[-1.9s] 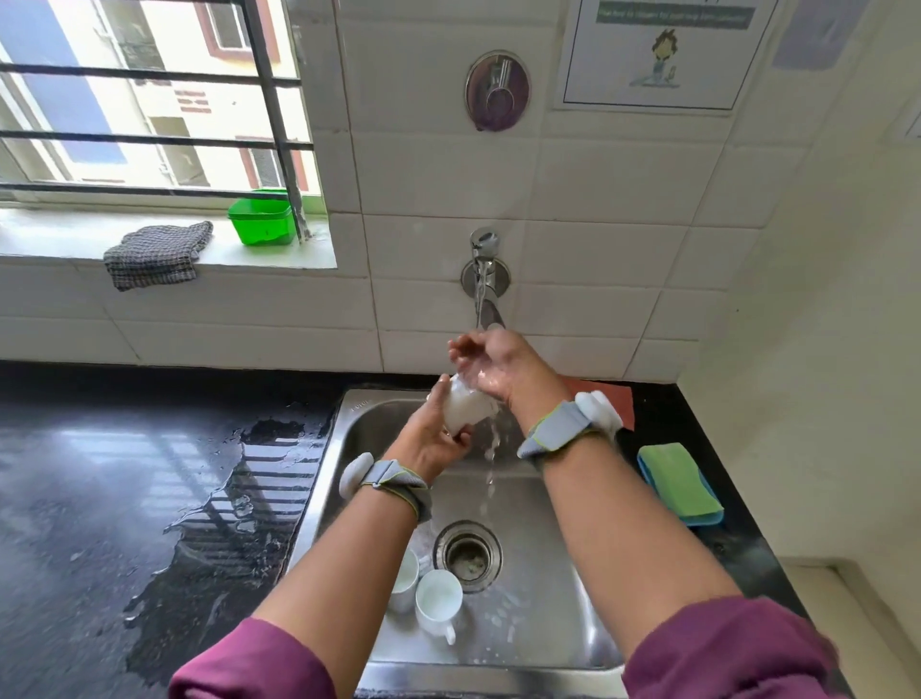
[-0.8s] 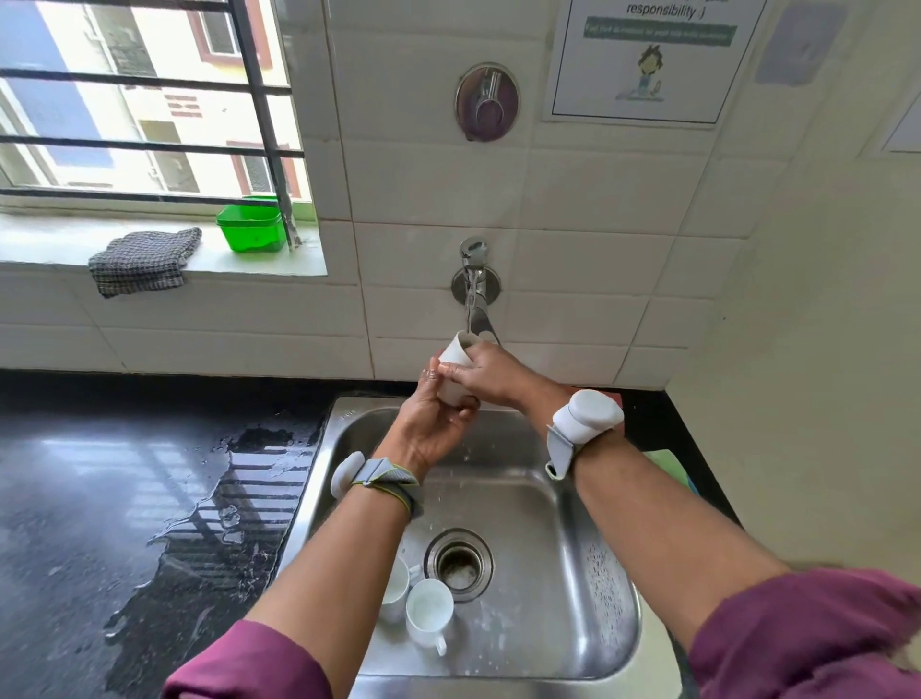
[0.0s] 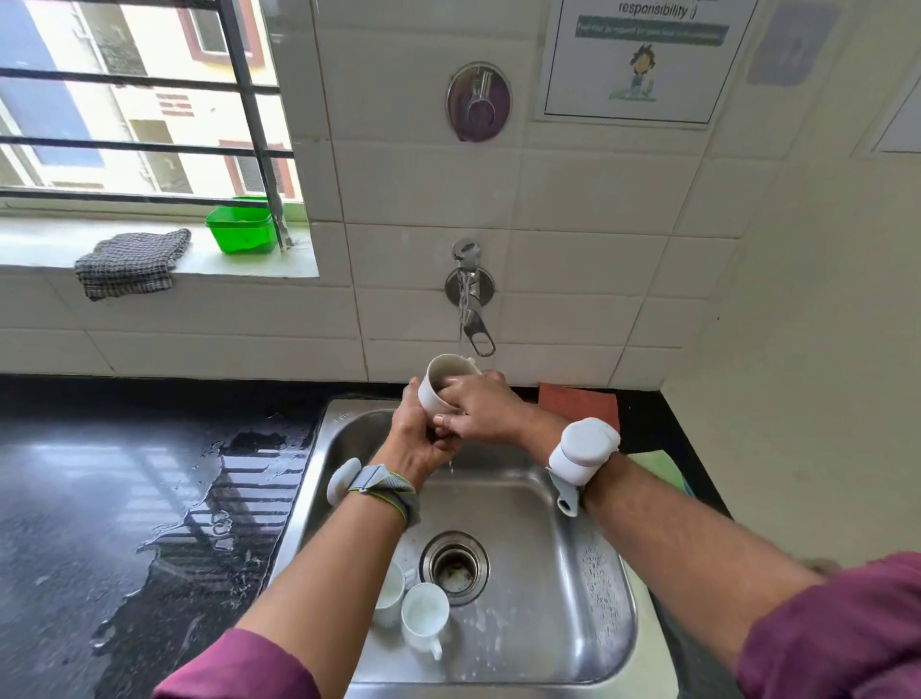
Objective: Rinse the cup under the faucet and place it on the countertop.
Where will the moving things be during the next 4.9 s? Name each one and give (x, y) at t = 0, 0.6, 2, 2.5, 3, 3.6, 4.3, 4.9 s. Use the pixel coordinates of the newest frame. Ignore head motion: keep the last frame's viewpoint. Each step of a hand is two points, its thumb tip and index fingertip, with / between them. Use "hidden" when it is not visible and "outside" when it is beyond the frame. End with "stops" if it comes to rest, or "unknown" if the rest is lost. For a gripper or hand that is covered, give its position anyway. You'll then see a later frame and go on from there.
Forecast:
white cup: (446, 383) (453, 396) (447, 457) (378, 447) (262, 427) (241, 435) stops
left hand: (417, 376)/(454, 396) (441, 371)/(442, 377) (454, 468)/(443, 421) (398, 457)/(363, 422) (276, 437)/(247, 406) (255, 448)/(227, 415) (323, 426)/(321, 403) (382, 548)/(382, 539)
right hand: (432, 418)/(437, 417) (487, 401)/(482, 398) (469, 445)/(467, 440) (399, 456)/(400, 456) (284, 434)/(287, 439) (264, 443)/(266, 446) (339, 469)/(337, 467) (386, 603)/(390, 565)

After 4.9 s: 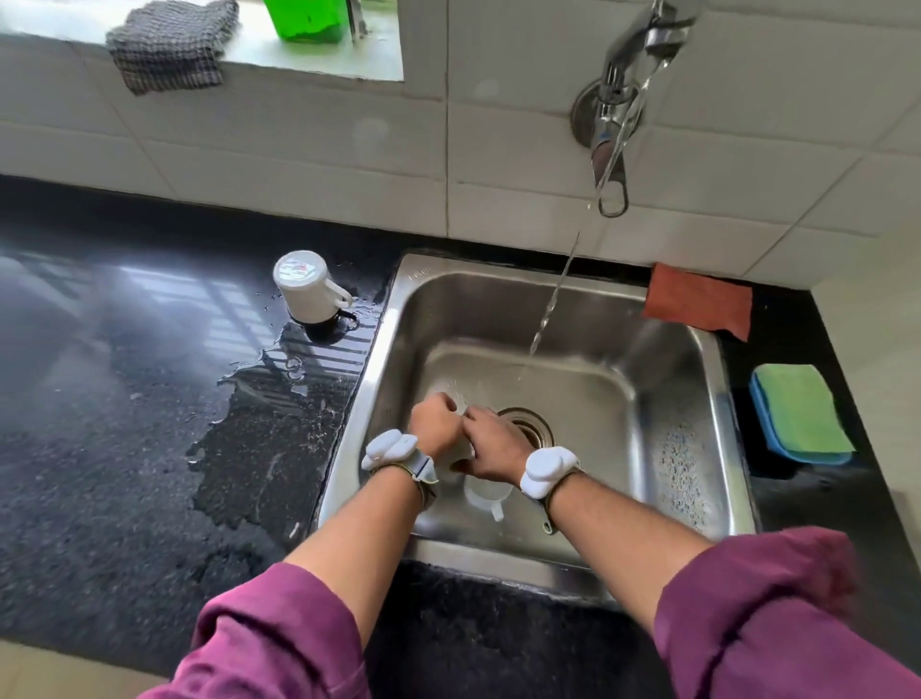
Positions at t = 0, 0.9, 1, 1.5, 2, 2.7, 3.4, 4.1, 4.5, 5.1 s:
white cup: (460, 444) (510, 346) (528, 322) (576, 294) (558, 291) (568, 289) (556, 298) (555, 315) (548, 295) (536, 283)
left hand: (453, 415)/(452, 407) (468, 335)/(486, 314) (486, 313)/(503, 295) (537, 276)/(549, 280) (536, 279)/(543, 286) (540, 275)/(560, 292) (573, 298)/(549, 279) (559, 289)/(546, 290) (527, 256)/(547, 290) (517, 270)/(541, 297)
right hand: (453, 466)/(458, 432) (502, 367)/(518, 317) (519, 341)/(537, 292) (569, 304)/(590, 253) (552, 303)/(574, 246) (566, 301)/(584, 244) (594, 304)/(592, 296) (564, 254)/(552, 265) (555, 253)/(552, 286) (534, 292)/(528, 285)

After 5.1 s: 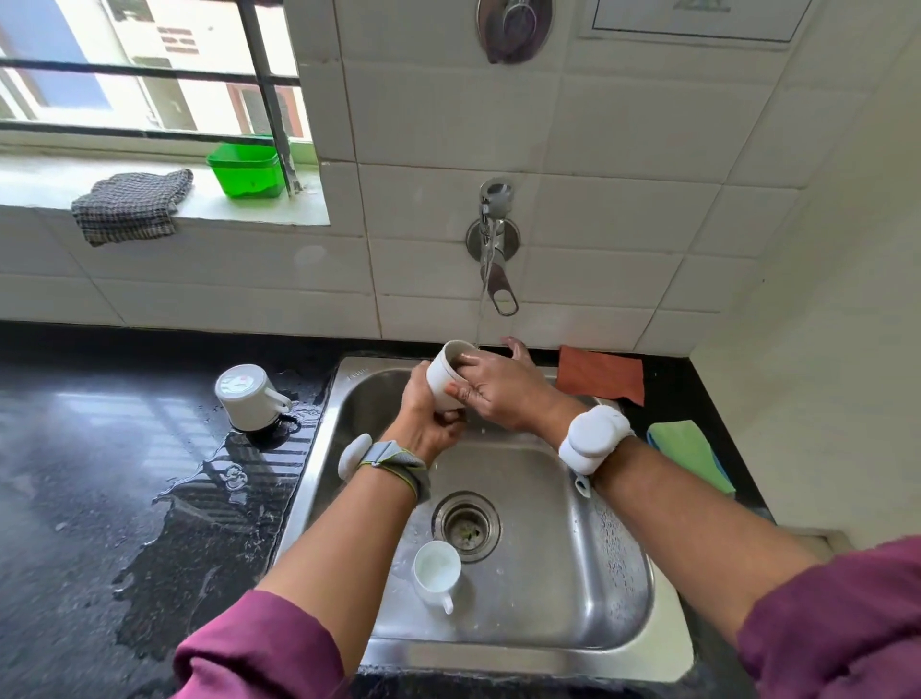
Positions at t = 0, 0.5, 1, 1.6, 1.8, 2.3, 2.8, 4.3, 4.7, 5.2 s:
white cup: (452, 375) (462, 377) (450, 389) (454, 385) (452, 376) (476, 352) (482, 362) (471, 353) (445, 366) (455, 369)
left hand: (434, 365)/(455, 387) (434, 357)/(459, 375) (428, 368)/(456, 388) (430, 358)/(453, 371) (422, 353)/(453, 372) (495, 365)/(473, 344) (470, 321)/(474, 340) (478, 341)/(458, 322) (439, 336)/(439, 355) (436, 341)/(462, 375)
right hand: (445, 384)/(444, 378) (445, 392)/(448, 399) (464, 379)/(448, 388) (466, 384)/(445, 380) (482, 377)/(461, 374) (504, 321)/(475, 343) (472, 326)/(477, 340) (455, 375)/(464, 364) (499, 345)/(505, 335) (484, 346)/(470, 363)

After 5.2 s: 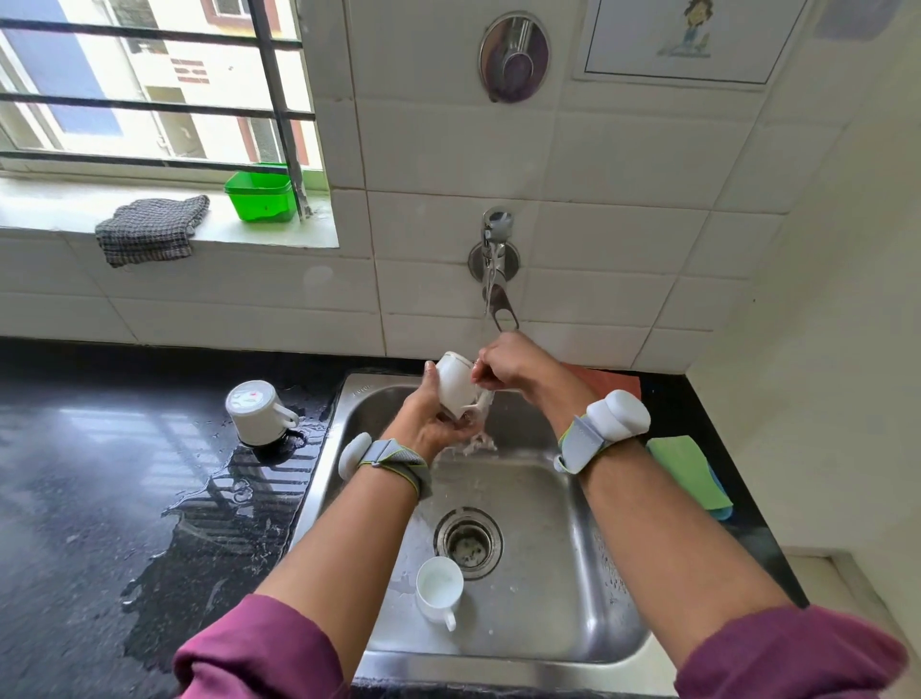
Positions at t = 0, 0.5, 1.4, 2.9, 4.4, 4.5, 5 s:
white cup: (459, 385) (477, 392) (468, 397) (281, 460) (236, 457) stops
left hand: (440, 358)/(465, 390) (450, 367)/(494, 388) (467, 376)/(464, 382) (275, 488)/(288, 432) (203, 469)/(248, 450) (210, 468)/(247, 452) (235, 465)/(252, 445)
right hand: (487, 362)/(473, 379) (466, 382)/(471, 383) (497, 400)/(490, 397) (322, 450)/(301, 423) (257, 449)/(266, 451) (259, 449)/(270, 452) (273, 447)/(280, 447)

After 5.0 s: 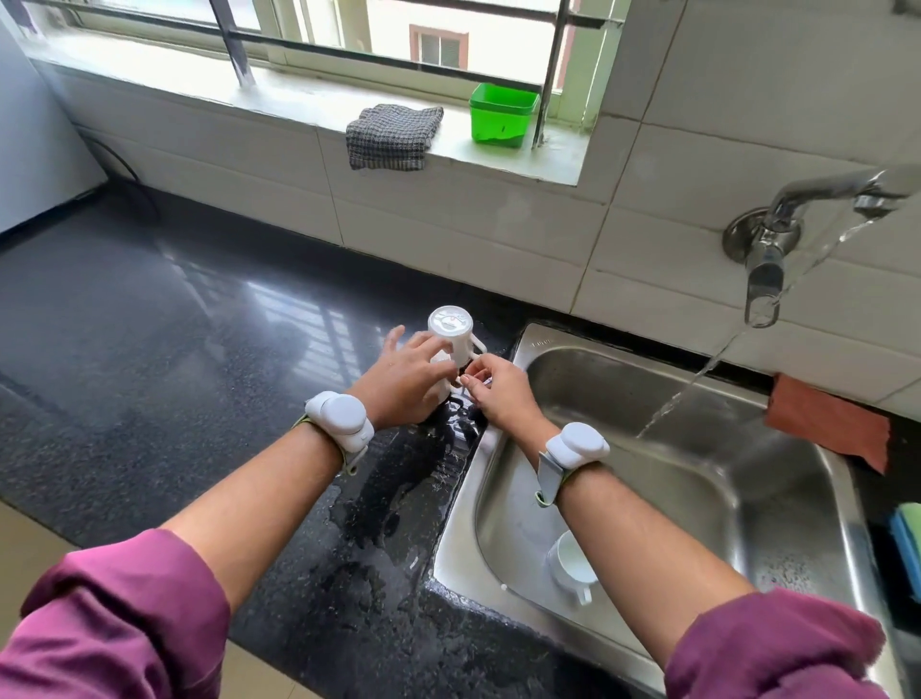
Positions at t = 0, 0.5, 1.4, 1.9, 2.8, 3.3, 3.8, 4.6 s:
white cup: (573, 564) (573, 564) (568, 559) (656, 414) (689, 378) (689, 371) (691, 382) (674, 387)
left hand: (436, 386)/(451, 372) (600, 469)/(604, 462) (576, 522)/(575, 520) (632, 405)/(646, 393) (658, 350)/(708, 371) (677, 347)/(714, 373) (676, 356)/(714, 380) (665, 352)/(686, 370)
right hand: (465, 379)/(471, 381) (600, 469)/(592, 464) (570, 580)/(584, 528) (649, 428)/(669, 392) (691, 394)/(704, 349) (684, 393)/(682, 383) (688, 392)/(691, 403) (734, 361)/(712, 369)

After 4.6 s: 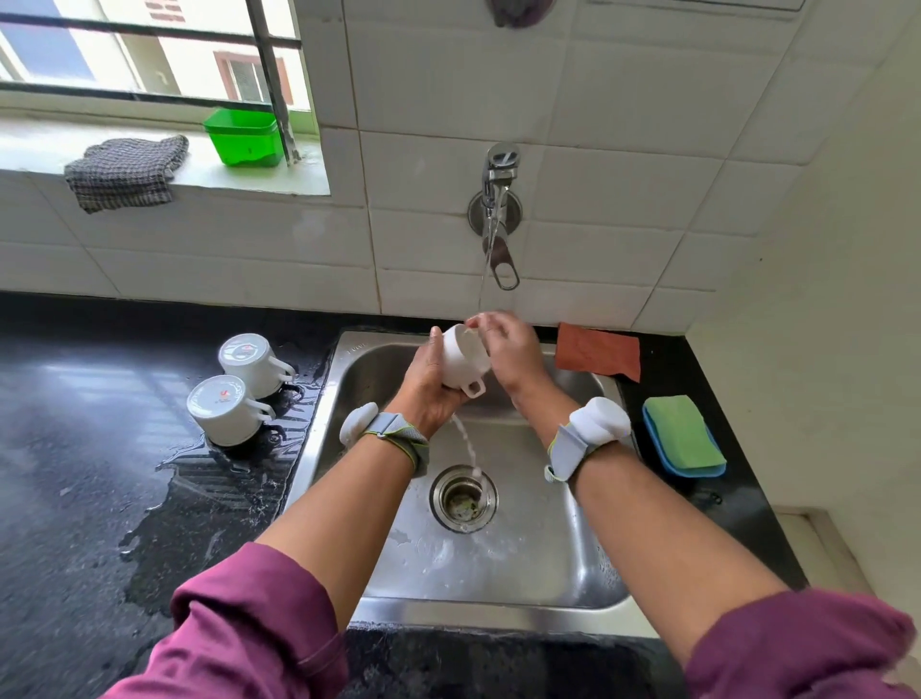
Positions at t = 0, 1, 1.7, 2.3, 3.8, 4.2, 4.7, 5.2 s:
white cup: (463, 357) (469, 384) (452, 331) (476, 335) (462, 340) (465, 360) (445, 388) (356, 419)
left hand: (440, 328)/(464, 339) (490, 377)/(469, 359) (448, 311)/(456, 329) (457, 307)/(479, 332) (442, 323)/(468, 331) (470, 348)/(455, 342) (465, 402)/(431, 370) (367, 434)/(329, 401)
right hand: (489, 323)/(474, 334) (470, 348)/(465, 347) (471, 332)/(476, 317) (466, 306)/(484, 307) (470, 345)/(446, 339) (492, 364)/(476, 357) (469, 395)/(467, 396) (375, 431)/(377, 430)

